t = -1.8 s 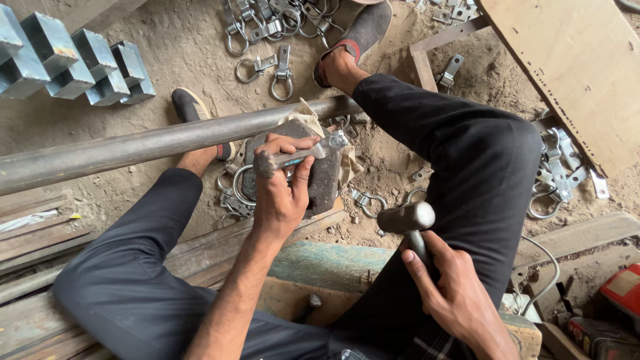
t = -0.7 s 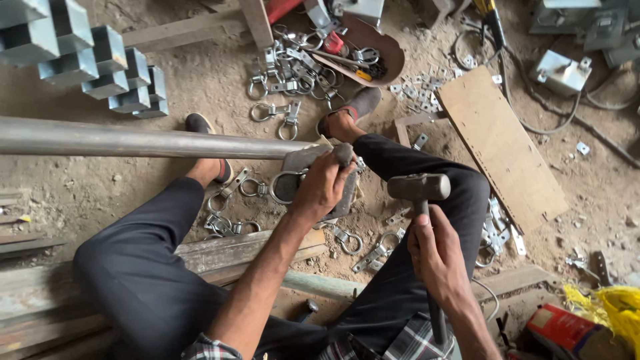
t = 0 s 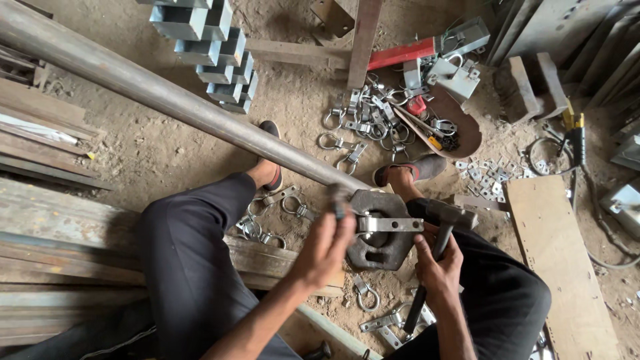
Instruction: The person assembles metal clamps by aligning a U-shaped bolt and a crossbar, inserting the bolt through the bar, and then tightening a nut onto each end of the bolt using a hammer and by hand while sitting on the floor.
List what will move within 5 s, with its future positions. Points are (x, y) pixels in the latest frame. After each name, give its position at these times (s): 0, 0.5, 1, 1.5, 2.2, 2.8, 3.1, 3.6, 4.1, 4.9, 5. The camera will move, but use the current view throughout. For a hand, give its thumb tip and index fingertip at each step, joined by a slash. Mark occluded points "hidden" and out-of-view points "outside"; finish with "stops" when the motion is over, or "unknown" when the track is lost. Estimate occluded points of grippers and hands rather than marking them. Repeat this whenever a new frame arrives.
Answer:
small sledge hammer with black handle: (440, 240) (433, 235) (433, 227) stops
steel punch: (338, 207) (321, 213) (319, 214) (318, 208) stops
metal ring clamp with strap: (378, 224) (381, 214) (378, 212) (383, 212) stops
left hand: (347, 218)/(351, 225) (345, 220)/(333, 223) stops
right hand: (417, 239)/(424, 228) (409, 234)/(416, 230) (410, 228)/(416, 223) (425, 223)/(425, 229) stops

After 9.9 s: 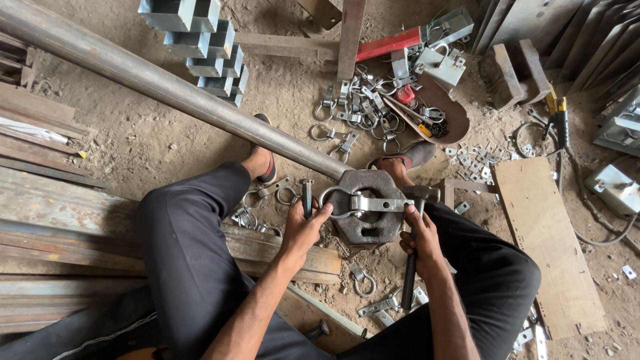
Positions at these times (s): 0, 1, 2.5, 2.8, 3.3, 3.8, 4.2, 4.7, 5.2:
small sledge hammer with black handle: (420, 214) (419, 216) (446, 219) (446, 220) (447, 220) (446, 222) (477, 234) outside outside
steel punch: (307, 199) (307, 200) (387, 194) (390, 195) (391, 194) (397, 206) (394, 209) (403, 214) (378, 209)
metal ring clamp with strap: (367, 204) (365, 205) (349, 217) stops
left hand: (330, 206)/(316, 215) (330, 208)/(315, 218) (399, 200)/(395, 193) (403, 201)/(398, 192) (406, 201)/(401, 195) (408, 213)/(406, 205) (403, 216)/(397, 205) (409, 221)/(406, 206) (392, 212)/(394, 204)
right hand: (410, 208)/(404, 211) (409, 209)/(404, 213) (467, 206)/(434, 209) (468, 208)/(435, 210) (467, 209)/(436, 212) (461, 216)/(432, 214) (482, 238)/(457, 237) (528, 286)/(512, 277) outside

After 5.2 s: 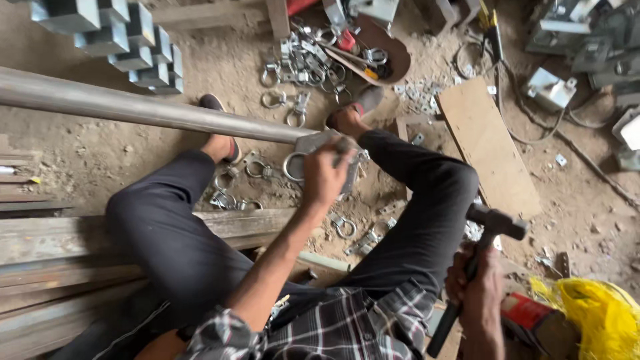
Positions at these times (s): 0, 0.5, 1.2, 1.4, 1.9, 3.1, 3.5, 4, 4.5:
small sledge hammer with black handle: (485, 244) (440, 241) stops
left hand: (355, 150)/(355, 142) (350, 153)/(347, 147) (350, 151)/(347, 146) (351, 153)/(348, 148) (350, 155)/(348, 148) (347, 151)/(342, 146) (348, 154)/(344, 148) (350, 152)/(346, 146) (353, 152)/(348, 145)
right hand: (497, 248)/(468, 256) (449, 242)/(430, 254) (448, 241)/(430, 255) (448, 240)/(430, 254) stops

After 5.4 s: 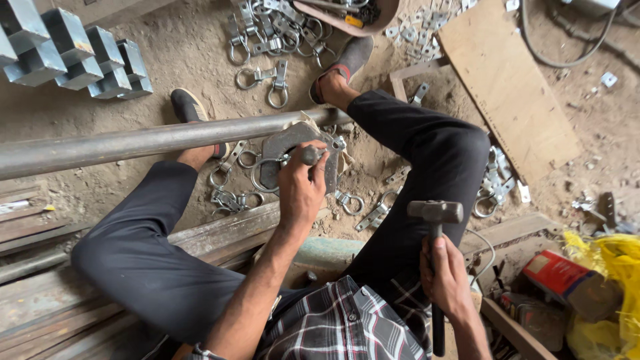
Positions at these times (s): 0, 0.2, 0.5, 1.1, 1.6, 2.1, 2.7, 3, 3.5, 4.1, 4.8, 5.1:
small sledge hammer with black handle: (435, 233) (419, 228) (384, 199) (363, 164) (437, 219) (434, 213) (433, 210) (435, 208) (428, 205) (386, 164) (431, 227) (427, 224)
steel punch: (315, 154) (322, 155) (328, 155) (308, 155) (290, 155) (302, 157) (303, 155) (303, 154) (312, 147) (333, 148) (275, 161) (294, 153)
left hand: (325, 154)/(322, 149) (331, 155)/(327, 146) (335, 161)/(329, 144) (338, 164)/(334, 149) (304, 154)/(302, 146) (315, 155)/(313, 147) (317, 152)/(315, 145) (317, 152)/(316, 144) (323, 146)/(320, 142) (335, 152)/(328, 140) (287, 158)/(287, 152) (306, 153)/(305, 145)
right hand: (439, 237)/(424, 252) (421, 235)/(411, 246) (378, 212)/(381, 207) (373, 199)/(386, 181) (444, 222)/(427, 239) (440, 216)/(422, 232) (439, 214)/(421, 231) (442, 212)/(423, 230) (433, 212)/(419, 231) (396, 179)/(400, 188) (435, 232)/(418, 245) (432, 229)/(415, 241)

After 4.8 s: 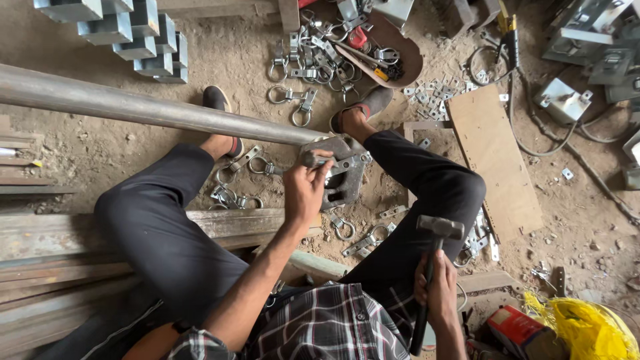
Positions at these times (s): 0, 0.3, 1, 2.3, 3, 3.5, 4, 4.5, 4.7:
steel punch: (316, 160) (335, 156) (343, 155) (286, 180) (285, 178) (320, 168) (330, 162) stops
left hand: (328, 159)/(328, 155) (347, 158)/(345, 152) (351, 155)/(348, 150) (291, 186)/(291, 179) (290, 185)/(294, 183) (327, 176)/(327, 159) (340, 165)/(340, 159) stops
right hand: (440, 252)/(422, 263) (437, 250)/(419, 259) (438, 248)/(419, 258) (424, 257)/(418, 266) (428, 251)/(423, 256) (426, 256)/(421, 267) stops

